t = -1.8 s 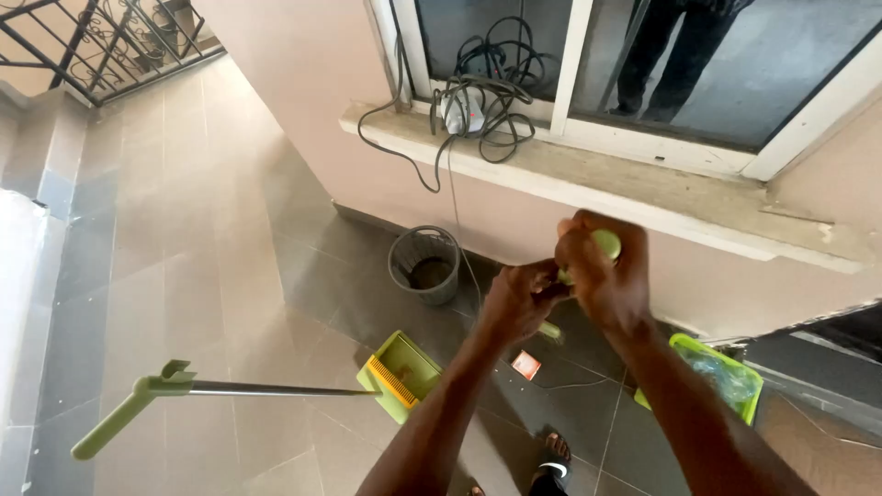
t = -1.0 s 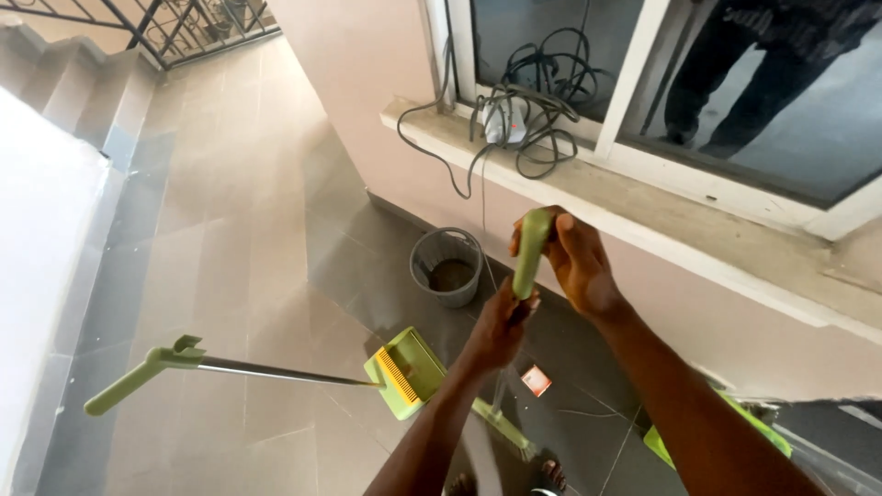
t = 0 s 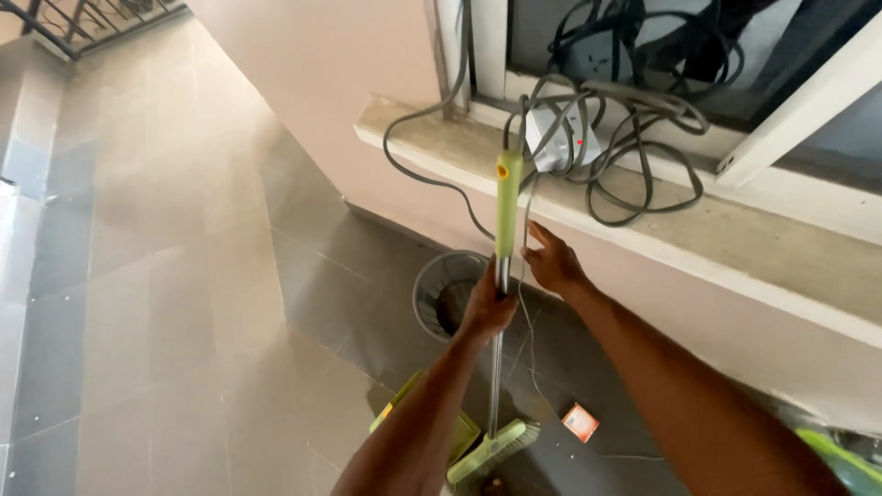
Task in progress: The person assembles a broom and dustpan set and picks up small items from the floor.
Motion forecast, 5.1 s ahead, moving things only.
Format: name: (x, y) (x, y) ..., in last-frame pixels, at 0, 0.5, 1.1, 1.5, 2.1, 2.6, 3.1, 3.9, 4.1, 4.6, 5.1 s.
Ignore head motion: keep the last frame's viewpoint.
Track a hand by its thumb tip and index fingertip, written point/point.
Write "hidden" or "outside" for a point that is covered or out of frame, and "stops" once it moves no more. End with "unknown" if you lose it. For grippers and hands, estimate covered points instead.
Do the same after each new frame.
green broom with metal pole: (500, 303) (508, 304) (514, 311) (509, 307) (505, 313) (561, 405) (591, 491) outside outside outside outside
thin white wire: (524, 296) (526, 341) (584, 352) (585, 325) (519, 254) stops
left hand: (509, 296)/(495, 249) (529, 293)/(535, 290) (543, 289)/(542, 292) (528, 283)/(527, 284) (519, 294)/(475, 255) (582, 383)/(576, 382) (615, 449)/(625, 440) outside outside outside outside
right hand: (523, 249)/(530, 221) (526, 322)/(526, 331) (622, 377)/(631, 384) (624, 307)/(610, 271) (599, 330)/(581, 293) (598, 318)/(611, 329) outside outside outside outside outside

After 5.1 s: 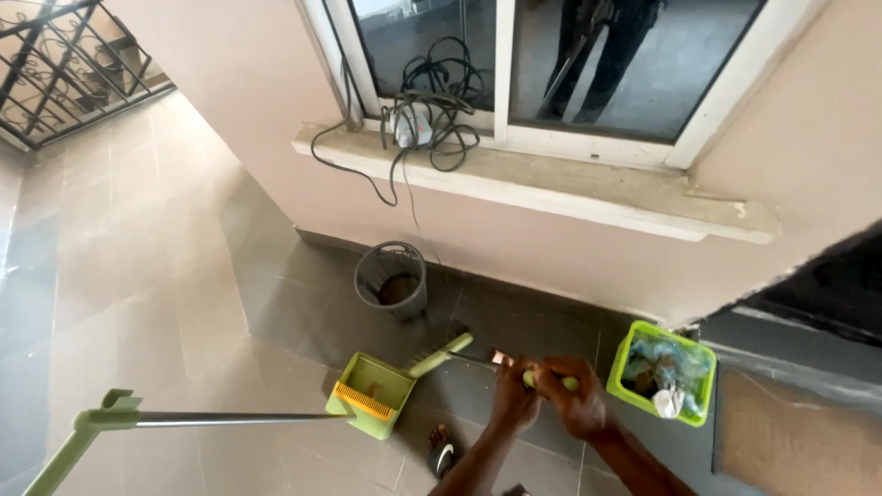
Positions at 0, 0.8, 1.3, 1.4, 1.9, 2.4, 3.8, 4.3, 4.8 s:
green broom with metal pole: (500, 366) (540, 382) (577, 396) (594, 411) outside outside outside outside outside
left hand: (549, 379)/(536, 367) (581, 396)/(576, 390) (620, 405)/(619, 392) (635, 435)/(635, 420) outside outside outside outside outside
right hand: (545, 379)/(548, 368) (567, 388)/(561, 394) (601, 399)/(617, 415) (609, 423)/(635, 444) (753, 489)/outside outside outside outside outside

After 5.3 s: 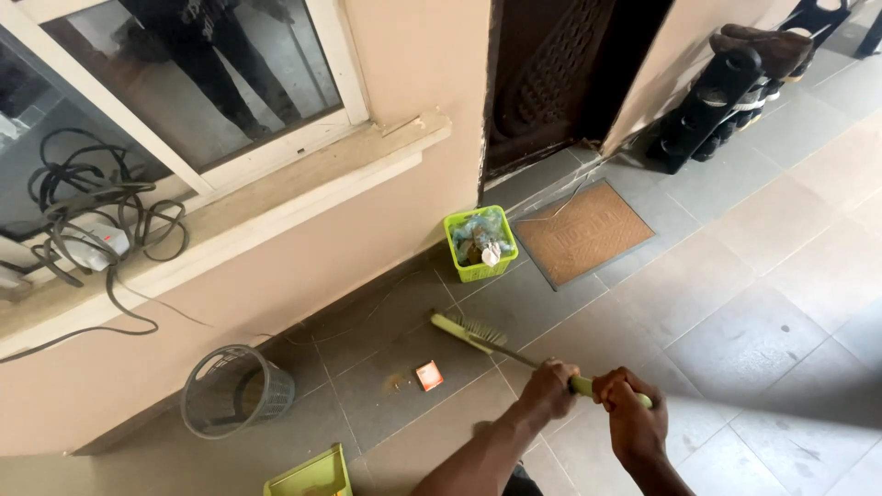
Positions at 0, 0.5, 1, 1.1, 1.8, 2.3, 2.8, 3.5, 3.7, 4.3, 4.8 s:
green broom with metal pole: (540, 369) (530, 350) (496, 375) (484, 378) (412, 391) (334, 456) outside outside (264, 474) (318, 396) (385, 353)
green long-handled dustpan: (309, 478) (309, 478) (309, 478) (309, 478) (309, 478) (309, 478) (309, 478) (291, 494) (305, 484) (360, 443) (361, 442)
small orange and white box: (429, 375) (429, 375) (429, 375) (424, 382) (395, 402) stops
left hand: (579, 387)/(573, 388) (571, 372)/(556, 375) (527, 396)/(525, 391) (516, 396)/(513, 395) (438, 392)/(430, 374) (330, 455)/(338, 446) outside outside outside (213, 479)/outside (214, 483)/outside
right hand: (612, 392)/(610, 401) (566, 417)/(562, 420) (552, 379)/(548, 386) (544, 373)/(541, 381) (411, 391)/(420, 401) (289, 494)/(291, 487) outside outside (215, 486)/(189, 492) (290, 373)/(285, 376) (353, 335)/(373, 339)

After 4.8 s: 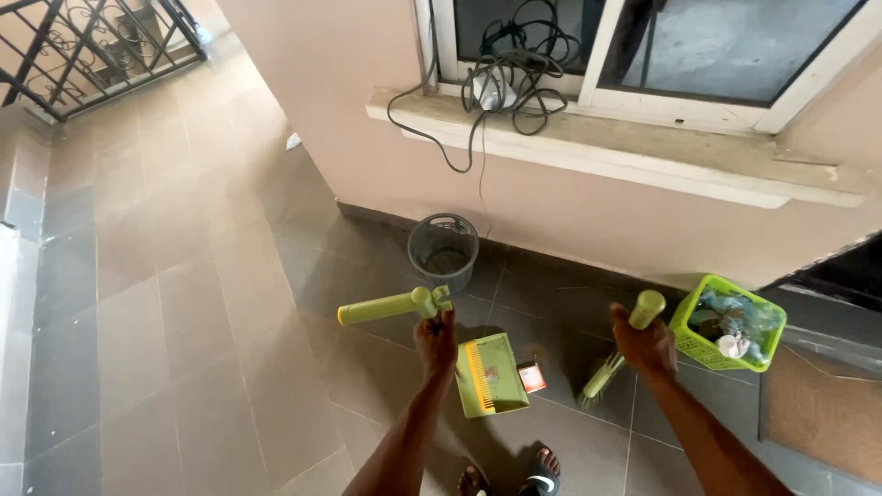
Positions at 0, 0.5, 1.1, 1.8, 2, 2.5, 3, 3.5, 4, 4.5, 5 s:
green broom with metal pole: (623, 347) (588, 353) (584, 334) (588, 339) (567, 351) (580, 342) (599, 338) (580, 352) (599, 333) (577, 355) (613, 342)
small orange and white box: (531, 378) (531, 378) (491, 390) hidden hidden hidden hidden hidden hidden hidden hidden
right hand: (614, 310)/(620, 327) (572, 351)/(579, 352) (586, 327)/(584, 330) (590, 332)/(593, 339) (572, 341)/(577, 344) (579, 334)/(582, 340) (601, 334)/(603, 342) (577, 345)/(581, 353) (602, 331)/(605, 333) (577, 360)/(581, 367) (620, 347)/(617, 346)

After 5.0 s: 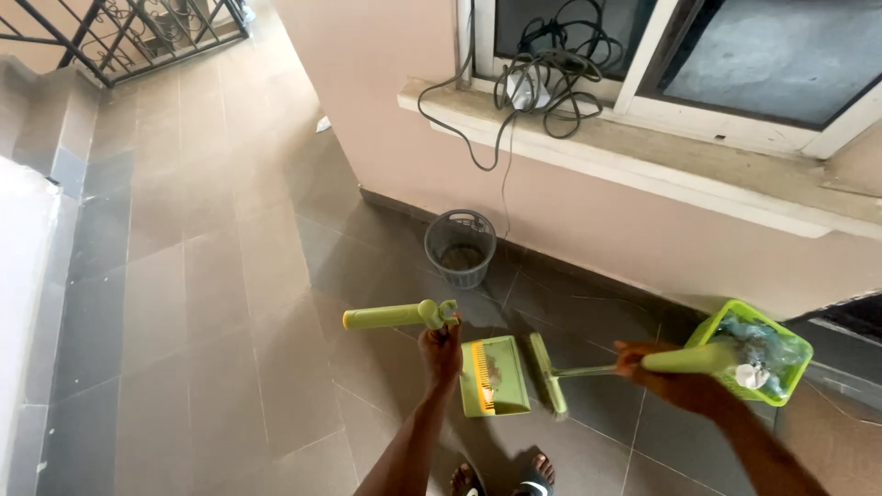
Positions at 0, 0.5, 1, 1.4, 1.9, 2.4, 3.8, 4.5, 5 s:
green broom with metal pole: (620, 368) (592, 372) (640, 361) (609, 384) (639, 380) (688, 399) (600, 493) outside (494, 454)
green long-handled dustpan: (492, 376) (494, 378) (493, 380) (494, 379) (494, 381) (492, 380) (478, 355) (467, 356) (465, 356)
left hand: (456, 317)/(455, 337) (459, 319)/(456, 339) (457, 320)/(454, 343) (456, 319)/(455, 341) (458, 321)/(455, 339) (453, 325)/(448, 334) (478, 284)/(466, 287) (476, 277)/(461, 282) (479, 301)/(471, 295)
right hand: (627, 374)/(625, 372) (591, 363)/(584, 376) (631, 372)/(629, 352) (605, 381)/(598, 377) (632, 377)/(629, 374) (701, 381)/(690, 384) (612, 484)/(608, 483) outside (504, 452)/(494, 447)

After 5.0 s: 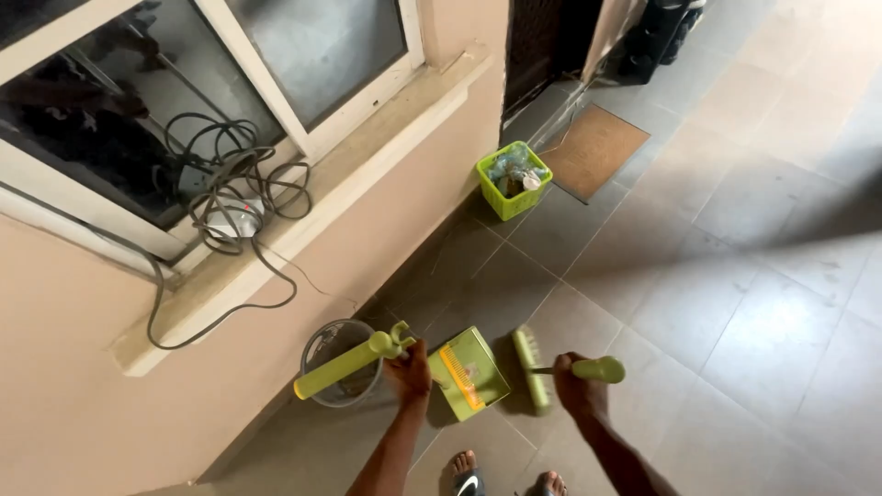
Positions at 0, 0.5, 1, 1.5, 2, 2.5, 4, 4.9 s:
green broom with metal pole: (562, 369) (589, 367) (546, 376) (545, 366) (599, 351) (675, 283) (660, 118) (664, 113)
green long-handled dustpan: (467, 373) (461, 379) (455, 384) (458, 384) (468, 375) (522, 276) (550, 34) (558, 39)
left hand: (420, 342)/(411, 349) (425, 343)/(415, 348) (426, 342)/(419, 352) (433, 347)/(424, 350) (437, 343)/(431, 360) (472, 228)/(472, 245) (554, 81)/(541, 82) (568, 105)/(557, 104)
right hand: (562, 360)/(555, 369) (593, 357)/(583, 367) (551, 364)/(543, 376) (548, 360)/(540, 375) (606, 339)/(598, 349) (678, 270)/(666, 281) (663, 107)/(653, 118) (664, 101)/(655, 114)

